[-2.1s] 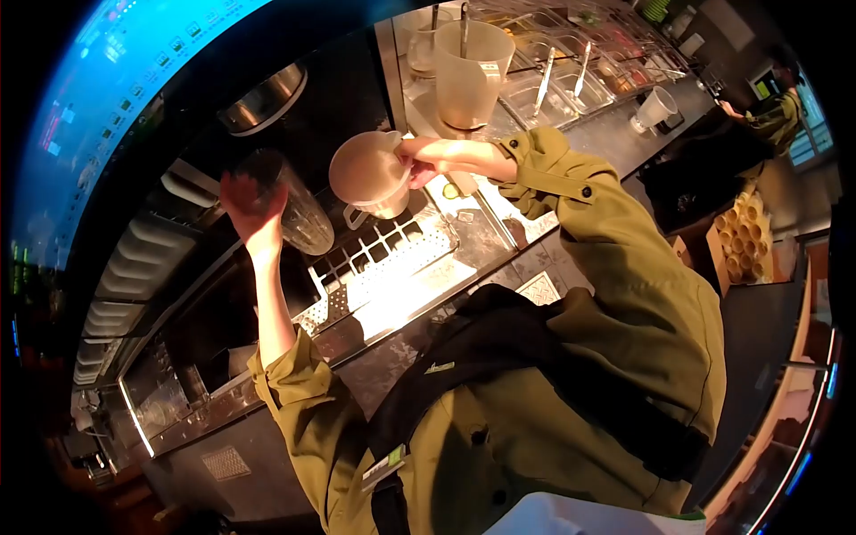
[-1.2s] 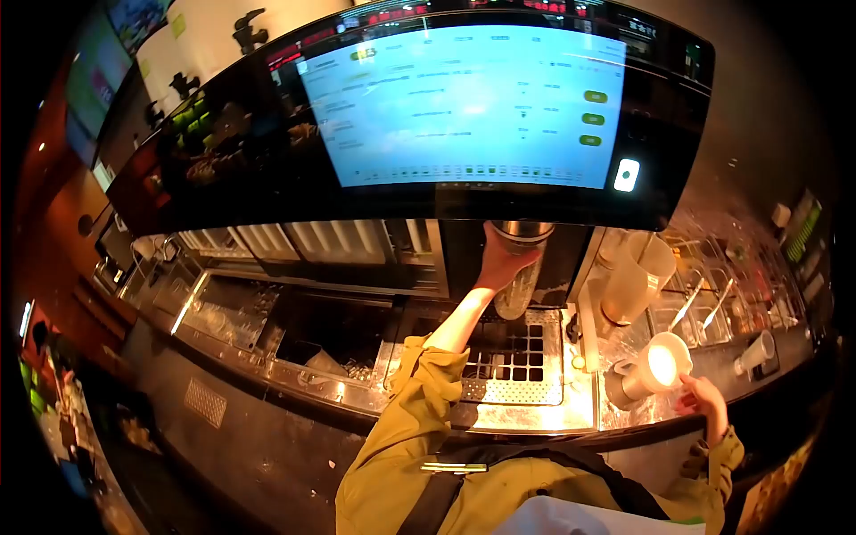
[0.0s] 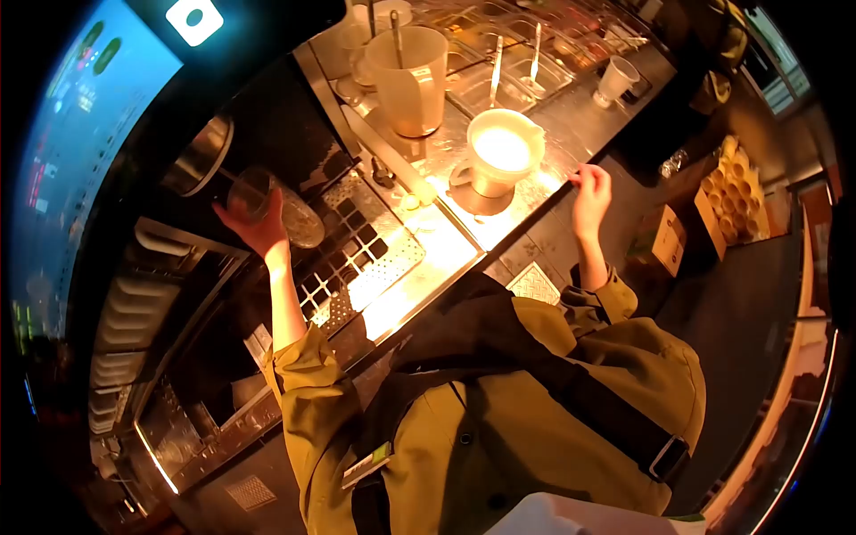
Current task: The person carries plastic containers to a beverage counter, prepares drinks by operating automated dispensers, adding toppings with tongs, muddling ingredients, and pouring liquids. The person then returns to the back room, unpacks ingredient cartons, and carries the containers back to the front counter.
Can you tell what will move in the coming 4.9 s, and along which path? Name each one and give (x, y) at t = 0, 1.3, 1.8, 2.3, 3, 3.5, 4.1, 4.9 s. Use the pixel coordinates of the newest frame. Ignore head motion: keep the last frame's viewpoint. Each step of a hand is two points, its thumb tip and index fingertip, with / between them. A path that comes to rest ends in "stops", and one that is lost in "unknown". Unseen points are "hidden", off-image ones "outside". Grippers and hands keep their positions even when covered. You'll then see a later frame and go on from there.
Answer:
clear shaker cup: (277, 209) (261, 220) hidden hidden hidden hidden hidden hidden
small plastic milk jug: (502, 154) (450, 221) (241, 489) outside (158, 533) (138, 517) (126, 500) (126, 492)
left hand: (276, 192)/(214, 201) (414, 255)/(399, 229) (248, 517)/(240, 505) outside outside (140, 527)/(139, 522) (124, 506)/(124, 502) (124, 498)/(124, 494)
right hand: (586, 168)/(584, 167) (520, 166)/(457, 166) (207, 453)/(208, 450) (170, 525)/(173, 526) (117, 496)/(114, 489) (97, 477)/(99, 473) unknown

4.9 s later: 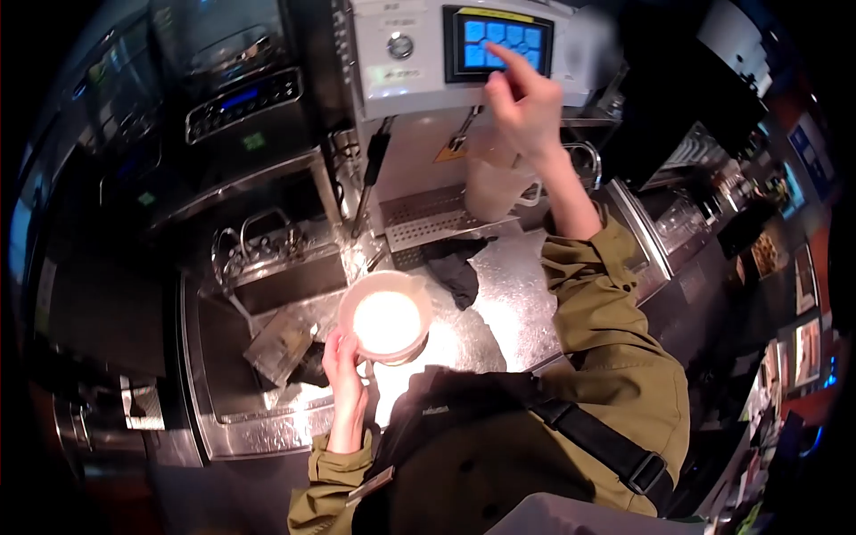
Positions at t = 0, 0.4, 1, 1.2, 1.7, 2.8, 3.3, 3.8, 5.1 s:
small plastic milk jug: (385, 317) (382, 322) (358, 287) (344, 252) (384, 211) (402, 202) stops
long clear bin with white handle: hidden hidden hidden hidden hidden hidden (686, 152) (690, 155) (752, 349)
long clear bin with white handle: hidden hidden hidden hidden hidden hidden (706, 156) (695, 158) (751, 266)
left hand: (351, 336)/(352, 323) (347, 339)/(348, 327) (326, 293)/(326, 287) (309, 252)/(316, 249) (342, 196)/(352, 198) (708, 245)/(693, 234) (689, 159)/(684, 159) (692, 139)/(684, 144) (755, 376)/(754, 371)
right hand: (494, 77)/(491, 52) (508, 56)/(513, 26) (509, 88)/(503, 60) (498, 81)/(492, 51) (581, 155)/(587, 128) (711, 254)/(709, 249) (703, 187)/(701, 185) (694, 144)/(691, 148) (758, 263)/(757, 271)

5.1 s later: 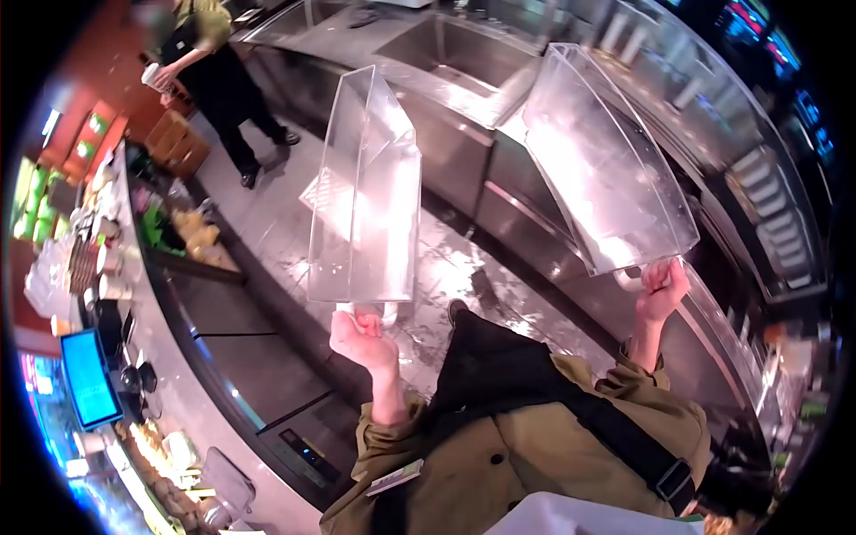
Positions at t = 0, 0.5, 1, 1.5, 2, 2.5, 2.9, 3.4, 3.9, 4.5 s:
long clear bin with white handle: (366, 194) (221, 92) (188, 58) (161, 62) (158, 54) (184, 23) outside outside outside outside
long clear bin with white handle: (606, 163) (285, 41) (214, 33) (179, 44) (177, 34) (203, 8) outside outside outside outside
left hand: (334, 314)/(358, 328) (205, 145)/(221, 147) (184, 77)/(192, 78) (160, 75)/(166, 73) (151, 68)/(156, 67) (168, 37)/(172, 38) (210, 2)/(212, 4) outside outside outside
right hand: (676, 259)/(663, 281) (322, 52)/(324, 70) (229, 29)/(230, 39) (190, 38)/(189, 44) (180, 34)/(178, 39) (198, 14)/(197, 18) outside outside outside outside

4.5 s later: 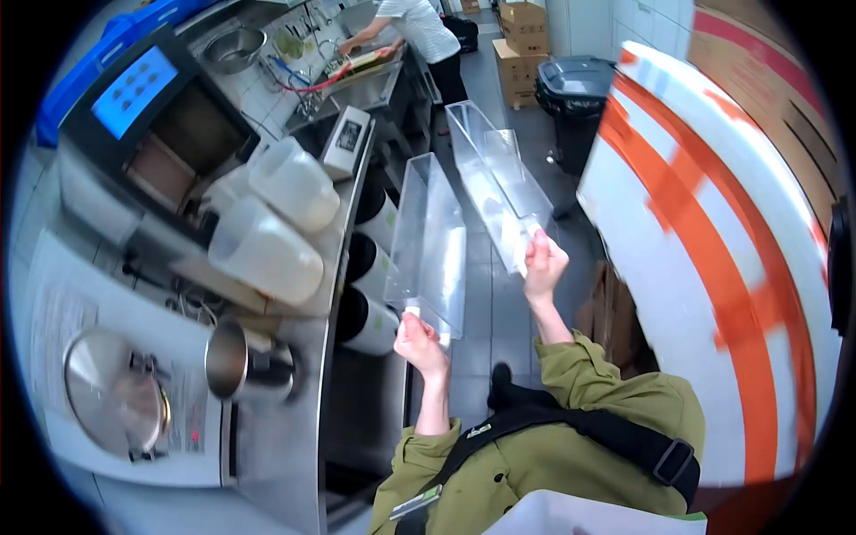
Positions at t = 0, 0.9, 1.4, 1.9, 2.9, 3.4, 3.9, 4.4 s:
long clear bin with white handle: (428, 247) (461, 34) (453, 12) (432, 4) (410, 10) stops
long clear bin with white handle: (496, 183) (477, 4) outside outside outside stops
stainless steel fridge door: hidden hidden hidden hidden (434, 4) (443, 21) (461, 18) (458, 18)
left hand: (400, 315)/(424, 333) (449, 34)/(455, 42) (448, 12)/(453, 16) (432, 2)/(437, 4) (422, 4)/(424, 6) (438, 13)/(436, 14) (425, 35)/(419, 38) (429, 30)/(424, 32)
right hand: (544, 238)/(534, 262) (504, 24)/(501, 31) (487, 3)/(485, 8) outside (430, 1)/(430, 3) (446, 16)/(445, 19) (471, 9)/(470, 7) (470, 9)/(469, 7)

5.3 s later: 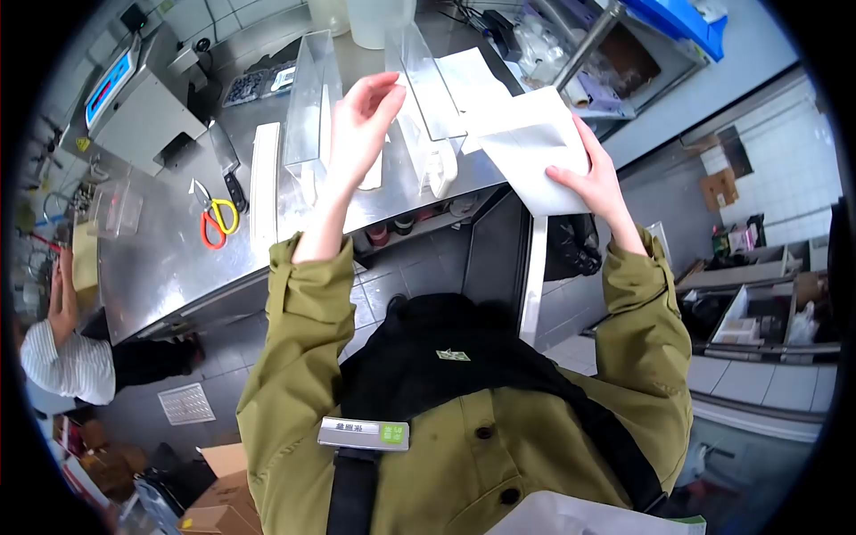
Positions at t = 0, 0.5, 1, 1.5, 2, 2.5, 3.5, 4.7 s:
white ingredient carton: (535, 151) (523, 104) (484, 67) (476, 51) (483, 64) (486, 65) (503, 82) (567, 208)
left hand: (403, 92)/(398, 80) (470, 122)/(456, 51) (472, 100)/(443, 62) (467, 100)/(439, 67) (457, 105)/(440, 85) (462, 99)/(436, 75) (476, 143)/(405, 84) (590, 158)/(582, 151)
right hand: (553, 169)/(569, 113) (534, 112)/(507, 51) (496, 64)/(441, 39) (514, 54)/outside (495, 48)/(514, 17) (511, 45)/(514, 29) (528, 60)/(534, 54) (586, 208)/(572, 208)

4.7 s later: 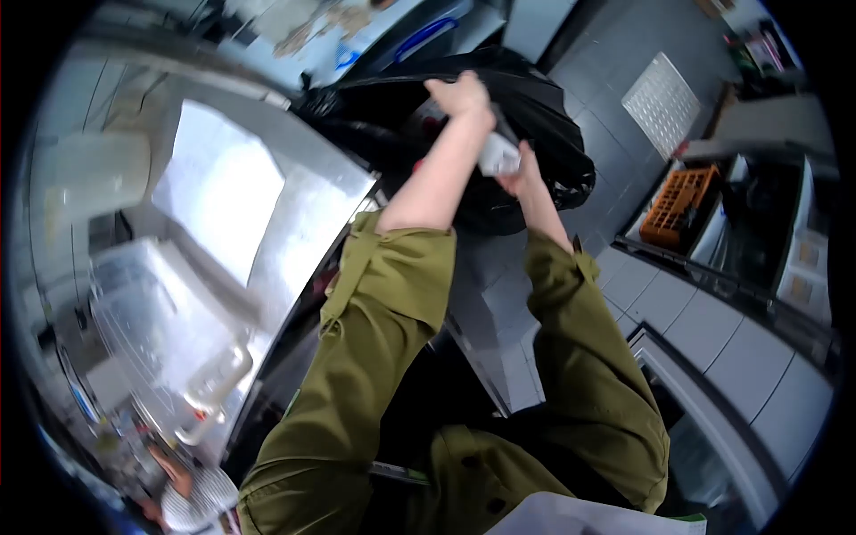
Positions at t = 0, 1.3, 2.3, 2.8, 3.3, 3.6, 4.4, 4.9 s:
printed milk carton: hidden hidden (342, 441) (298, 498) (199, 462) (174, 437) (147, 441) (134, 457)
left hand: (463, 73)/(444, 69) (383, 333)/(379, 330) (359, 453)/(309, 434) (320, 515)/(273, 491) (241, 465)/(209, 417) (213, 462)/(203, 406) (177, 482)/(158, 443) (153, 449)/(134, 431)
right hand: (521, 137)/(503, 143) (275, 209)/(268, 184) (367, 450)/(332, 424) (331, 510)/(276, 491) (186, 492)/(161, 465) (160, 461)/(151, 435) (176, 534)/(113, 478) (131, 482)/(99, 459)

